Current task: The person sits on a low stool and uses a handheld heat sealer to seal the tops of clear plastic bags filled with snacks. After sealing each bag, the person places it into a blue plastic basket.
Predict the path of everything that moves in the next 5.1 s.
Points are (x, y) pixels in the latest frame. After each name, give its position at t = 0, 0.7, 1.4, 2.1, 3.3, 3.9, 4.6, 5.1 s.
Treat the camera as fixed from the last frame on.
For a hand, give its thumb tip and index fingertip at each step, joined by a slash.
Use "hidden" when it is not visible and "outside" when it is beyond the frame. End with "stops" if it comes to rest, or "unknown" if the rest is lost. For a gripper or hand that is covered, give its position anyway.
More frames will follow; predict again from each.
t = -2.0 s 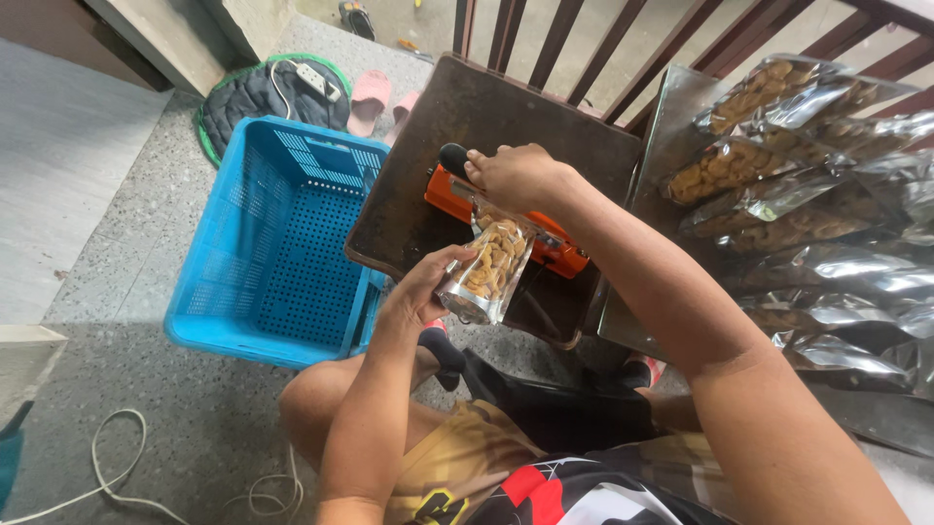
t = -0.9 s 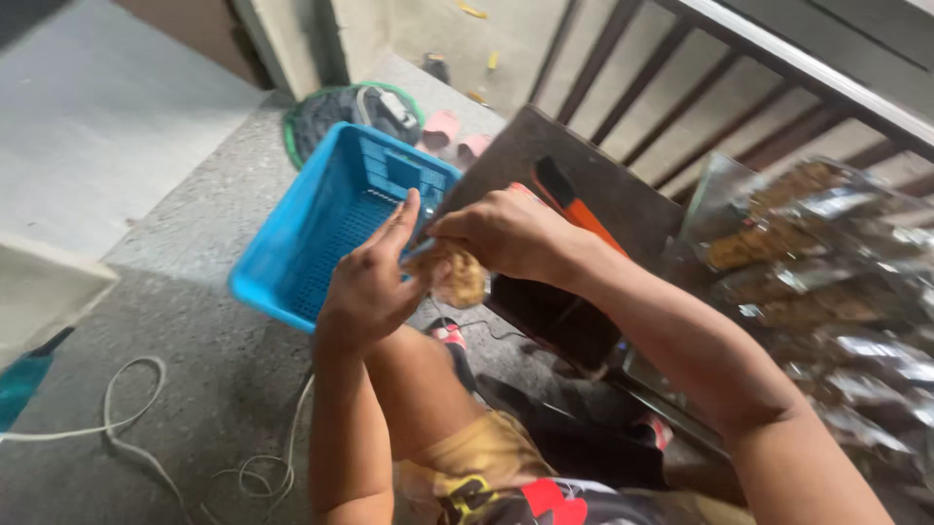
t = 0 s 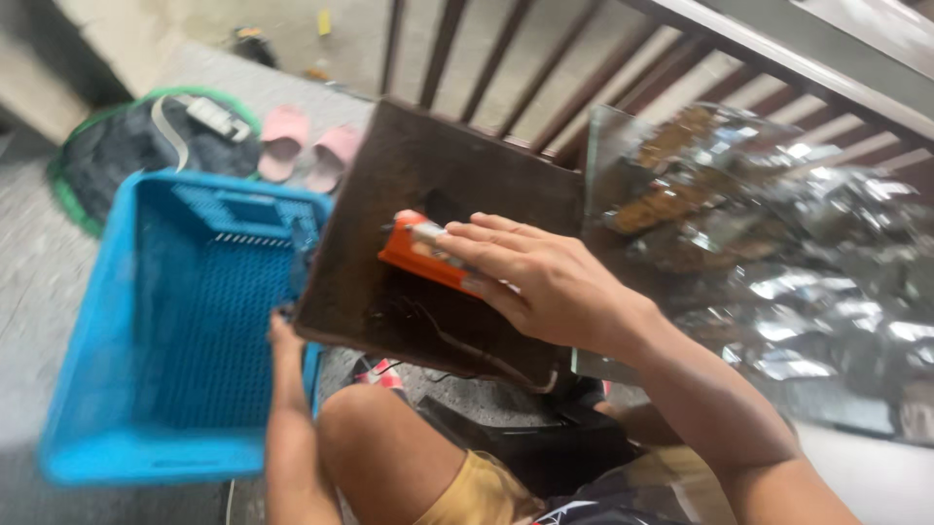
orange heat sealer: (435, 254) (435, 254) (485, 258) (471, 264) (468, 266) (504, 267) stops
clear foil snack bag: (700, 241) (684, 263) (444, 322) (449, 311) (451, 310) (494, 359) (524, 384) (377, 387)
left hand: (307, 300)/(294, 298) (534, 322)/(530, 298) (424, 345)/(434, 309) (416, 302)/(441, 303) (420, 301)/(446, 300) (444, 393)/(474, 335) (479, 426)/(506, 338) (357, 344)/(328, 288)
right hand: (471, 282)/(443, 235) (713, 241)/(703, 234) (529, 236)/(481, 194) (454, 244)/(425, 214) (460, 246)/(432, 212) (548, 268)/(534, 239) (582, 318)/(574, 308) (390, 344)/(345, 347)

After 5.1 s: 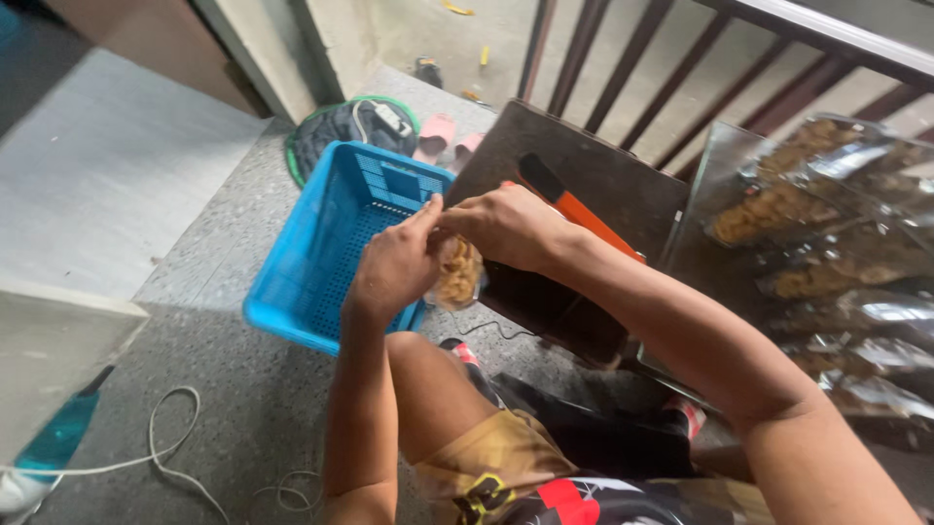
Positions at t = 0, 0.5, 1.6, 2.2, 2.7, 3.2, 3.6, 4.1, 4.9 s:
orange heat sealer: (584, 226) (584, 226) (584, 226) (584, 226) (587, 227) (573, 230) (565, 229) (561, 227) (578, 232)
clear foil snack bag: (455, 271) (384, 278) hidden hidden hidden hidden hidden hidden hidden
clear foil snack bag: (832, 274) (832, 274) (784, 273) (634, 306) (525, 267) (528, 270) (524, 274) (531, 272) (533, 278)
left hand: (449, 233)/(439, 195) (384, 267)/(368, 258) (533, 197)/(534, 210) (657, 333)/(663, 279) (515, 258)/(529, 268) (519, 249)/(533, 263) (518, 246)/(530, 262) (522, 245)/(539, 262) (514, 268)/(528, 282)
right hand: (471, 241)/(441, 234) (463, 219)/(446, 194) (827, 254)/(830, 259) (707, 261)/(691, 228) (592, 207)/(569, 160) (562, 199)/(547, 172) (552, 216)/(543, 177) (549, 204)/(547, 184) (614, 213)/(572, 173)

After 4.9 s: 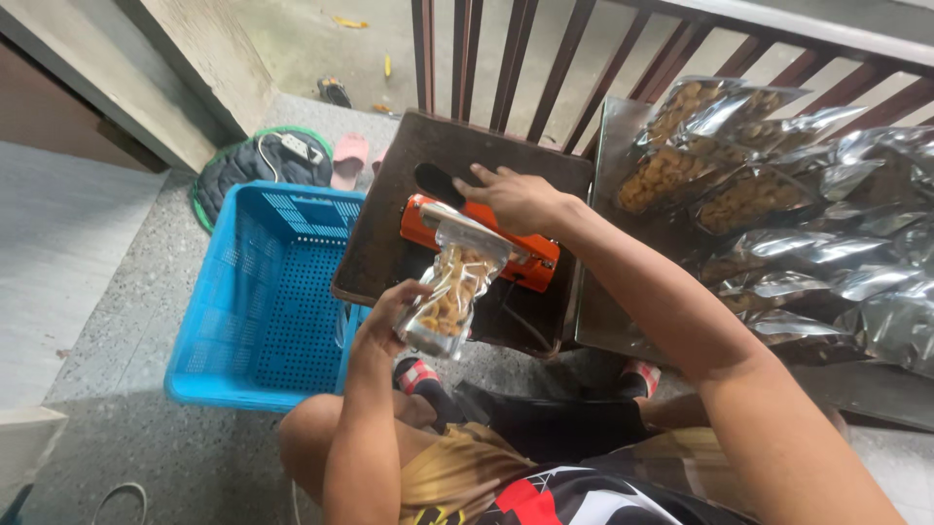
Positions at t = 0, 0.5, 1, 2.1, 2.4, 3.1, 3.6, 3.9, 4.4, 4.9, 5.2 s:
orange heat sealer: (480, 238) (476, 238) (476, 238) (476, 238) (476, 238) (481, 231) (479, 233) (475, 237) (458, 230) (458, 227) (471, 233)
clear foil snack bag: (452, 289) (455, 324) (297, 308) hidden hidden hidden hidden hidden hidden hidden hidden
clear foil snack bag: (660, 175) (660, 175) (660, 175) (657, 152) (637, 190) (449, 289) (457, 275) stops
left hand: (424, 287)/(445, 297) (427, 332)/(437, 270) (267, 300)/(234, 271) (259, 284)/(276, 291) (369, 226)/(376, 233) (445, 301)/(454, 277) (447, 258)/(459, 246) (446, 257)/(459, 249) (448, 254)/(460, 247) (449, 255)/(459, 248) (449, 264)/(461, 253)
right hand: (505, 213)/(459, 183) (489, 267)/(480, 266) (264, 293)/(234, 263) (633, 142)/(639, 114) (662, 159)/(662, 149) (524, 232)/(483, 177) (463, 221)/(451, 191) (457, 226)/(447, 195) (459, 233)/(448, 196) (450, 220)/(449, 192) (450, 229)/(446, 193)

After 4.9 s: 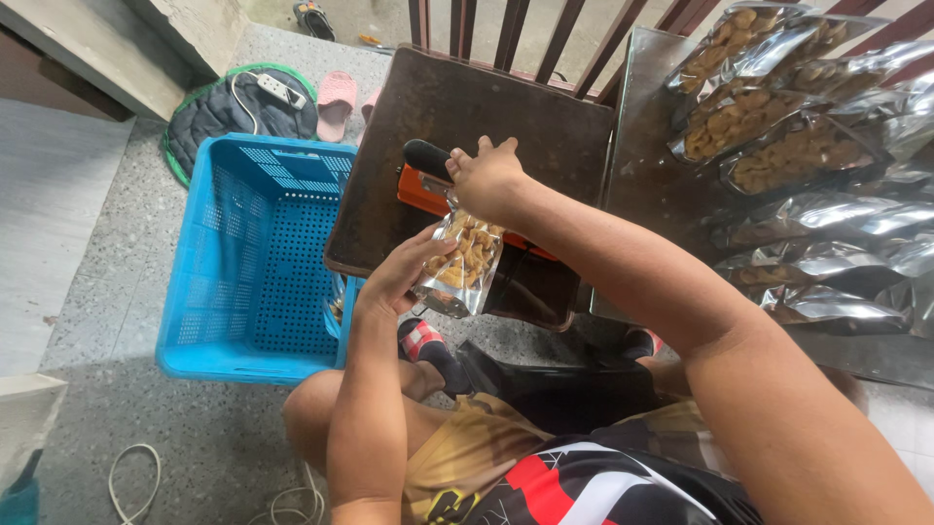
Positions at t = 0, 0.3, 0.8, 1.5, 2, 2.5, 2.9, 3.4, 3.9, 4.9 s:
orange heat sealer: (460, 201) (475, 210) (489, 207) (489, 207) (489, 207) (489, 207) (489, 207) (489, 207) (489, 207) (506, 223)
clear foil snack bag: (461, 261) (462, 272) (485, 319) (455, 330) (246, 342) (358, 339) (342, 338) stops
clear foil snack bag: (810, 217) (810, 217) (810, 217) (810, 217) (810, 217) (810, 217) (810, 217) (810, 217) (776, 242) (476, 269)
left hand: (451, 241)/(461, 228) (451, 251)/(464, 234) (449, 326)/(477, 263) (434, 305)/(368, 216) (253, 318)/(232, 303) (368, 335)/(343, 331) (293, 312)/(295, 316) (536, 210)/(559, 264) (571, 232)/(571, 212) (465, 251)/(481, 238)
right hand: (451, 197)/(448, 162) (451, 209)/(445, 165) (545, 234)/(531, 222) (476, 261)/(456, 244) (250, 321)/(213, 293) (347, 296)/(314, 269) (396, 281)/(361, 247) (754, 233)/(734, 200) (832, 211)/(807, 203) (516, 191)/(461, 160)

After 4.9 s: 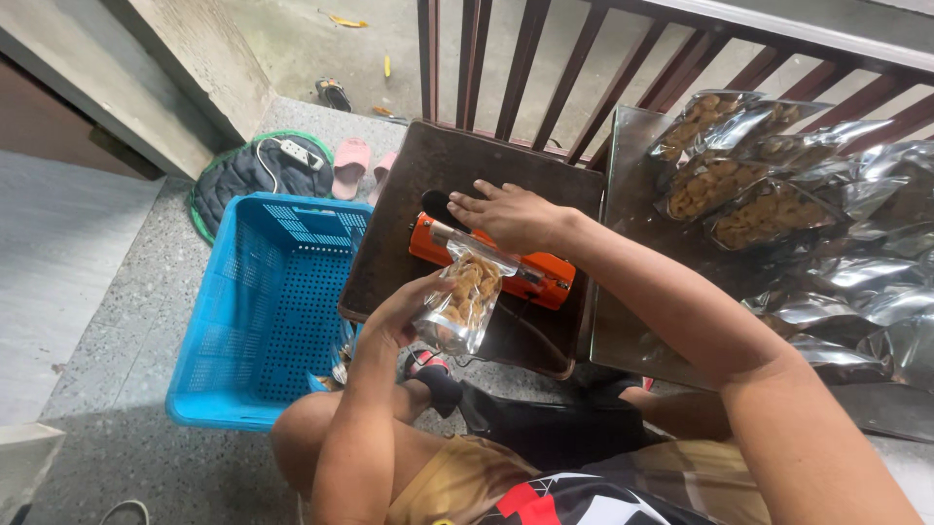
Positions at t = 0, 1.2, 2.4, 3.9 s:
clear foil snack bag: (463, 299) (463, 299) (496, 345) (324, 258)
left hand: (452, 281)/(469, 271) (452, 275)/(467, 271) (471, 356)/(489, 287) (323, 240)/(298, 237)
right hand: (499, 229)/(452, 201) (486, 253)/(448, 214) (533, 267)/(518, 265) (330, 225)/(289, 206)

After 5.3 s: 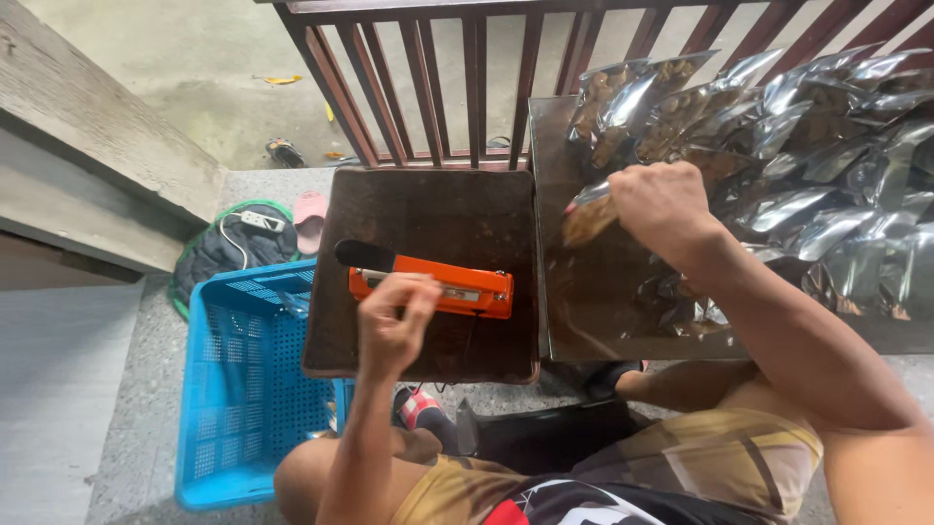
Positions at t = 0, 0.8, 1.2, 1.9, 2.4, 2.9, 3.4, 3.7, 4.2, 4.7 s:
orange heat sealer: (435, 286) (439, 281) (432, 283) (425, 285) (426, 281) (423, 287) (395, 295) stops
clear foil snack bag: (591, 216) (412, 330) (422, 327) (421, 332) (420, 330) (420, 331) (413, 355) (393, 366) (252, 382) (309, 345)
left hand: (430, 291)/(434, 287) (389, 341)/(405, 317) (393, 324)/(414, 317) (389, 320)/(410, 318) (389, 318)/(413, 315) (393, 323)/(414, 320) (359, 384)/(398, 333) (346, 400)/(374, 331) (233, 358)/(217, 343) (298, 331)/(287, 334)
right hand: (625, 194)/(625, 196) (448, 252)/(391, 231) (416, 268)/(379, 246) (402, 285)/(378, 252) (408, 275)/(378, 251) (400, 284)/(378, 252) (439, 246)/(433, 243) (406, 304)/(397, 298) (230, 358)/(198, 358) (285, 306)/(255, 293)

